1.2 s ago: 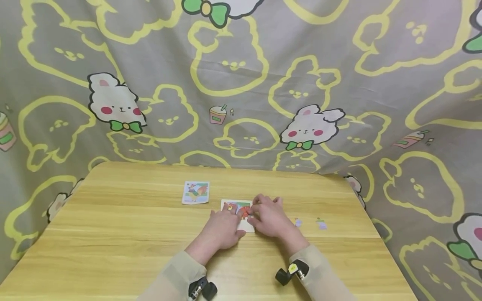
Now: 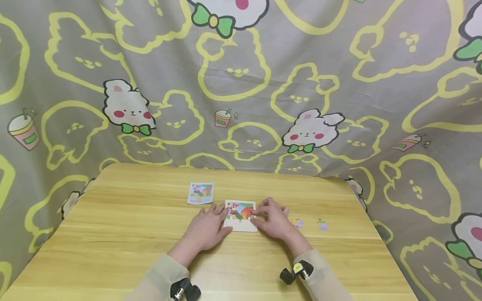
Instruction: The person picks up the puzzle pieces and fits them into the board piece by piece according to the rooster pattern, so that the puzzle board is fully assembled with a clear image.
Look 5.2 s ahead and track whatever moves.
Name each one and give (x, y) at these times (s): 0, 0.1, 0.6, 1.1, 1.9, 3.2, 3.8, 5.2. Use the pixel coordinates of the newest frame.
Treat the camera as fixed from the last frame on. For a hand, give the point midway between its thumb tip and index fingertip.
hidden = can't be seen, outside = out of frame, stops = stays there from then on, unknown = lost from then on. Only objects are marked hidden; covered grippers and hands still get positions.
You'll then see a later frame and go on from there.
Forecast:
lavender corner puzzle piece: hidden hidden hidden (280, 225) (281, 224) (267, 220) (251, 220) (231, 223)
right hand: (251, 219) (251, 219) (255, 215) (275, 217) (280, 225) (266, 220) (251, 220) (229, 222)

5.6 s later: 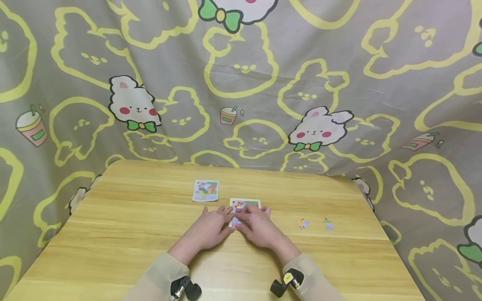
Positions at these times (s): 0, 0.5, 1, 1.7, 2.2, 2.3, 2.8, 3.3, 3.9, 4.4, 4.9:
right hand: (235, 221) (235, 221) (235, 221) (236, 221) (236, 221) (236, 221) (245, 222) (263, 221) (290, 220) (302, 224) (302, 224)

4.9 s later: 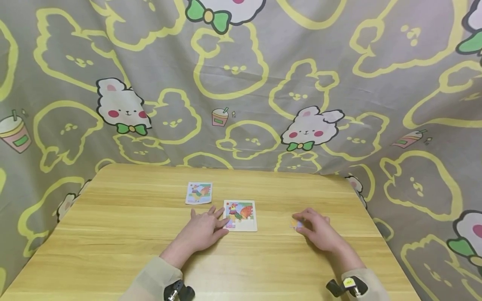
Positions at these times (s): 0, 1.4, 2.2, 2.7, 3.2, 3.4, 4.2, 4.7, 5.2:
orange and lavender puzzle piece: (297, 225) (288, 221) (275, 218) (263, 218) (252, 219) (247, 220) (238, 221) stops
right hand: (295, 224) (286, 223) (273, 219) (262, 220) (249, 221) (245, 222) (237, 224) stops

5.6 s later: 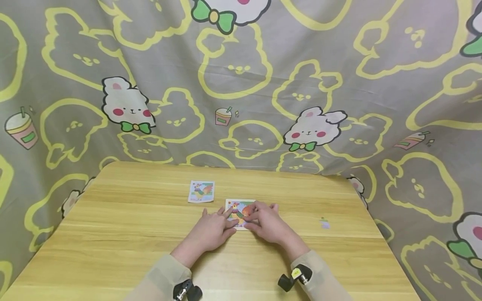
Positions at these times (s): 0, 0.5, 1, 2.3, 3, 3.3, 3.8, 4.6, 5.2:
green and lavender puzzle piece: (325, 223) (325, 223) (325, 223) hidden (326, 224) (325, 225) (324, 225) (310, 219) (287, 217)
right hand: (244, 225) (244, 226) (245, 226) (311, 224) (324, 223) (325, 223) (325, 224) (311, 217) (286, 217)

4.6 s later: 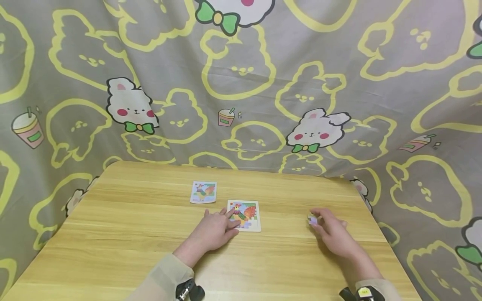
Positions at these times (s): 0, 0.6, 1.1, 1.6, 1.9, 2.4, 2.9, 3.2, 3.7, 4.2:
green and lavender puzzle piece: (313, 221) (289, 219) (275, 220) (264, 222) (259, 222) (254, 223) (253, 223) (254, 223) (256, 224) hidden
right hand: (313, 219) (289, 219) (274, 219) (263, 222) (259, 222) (254, 223) stops

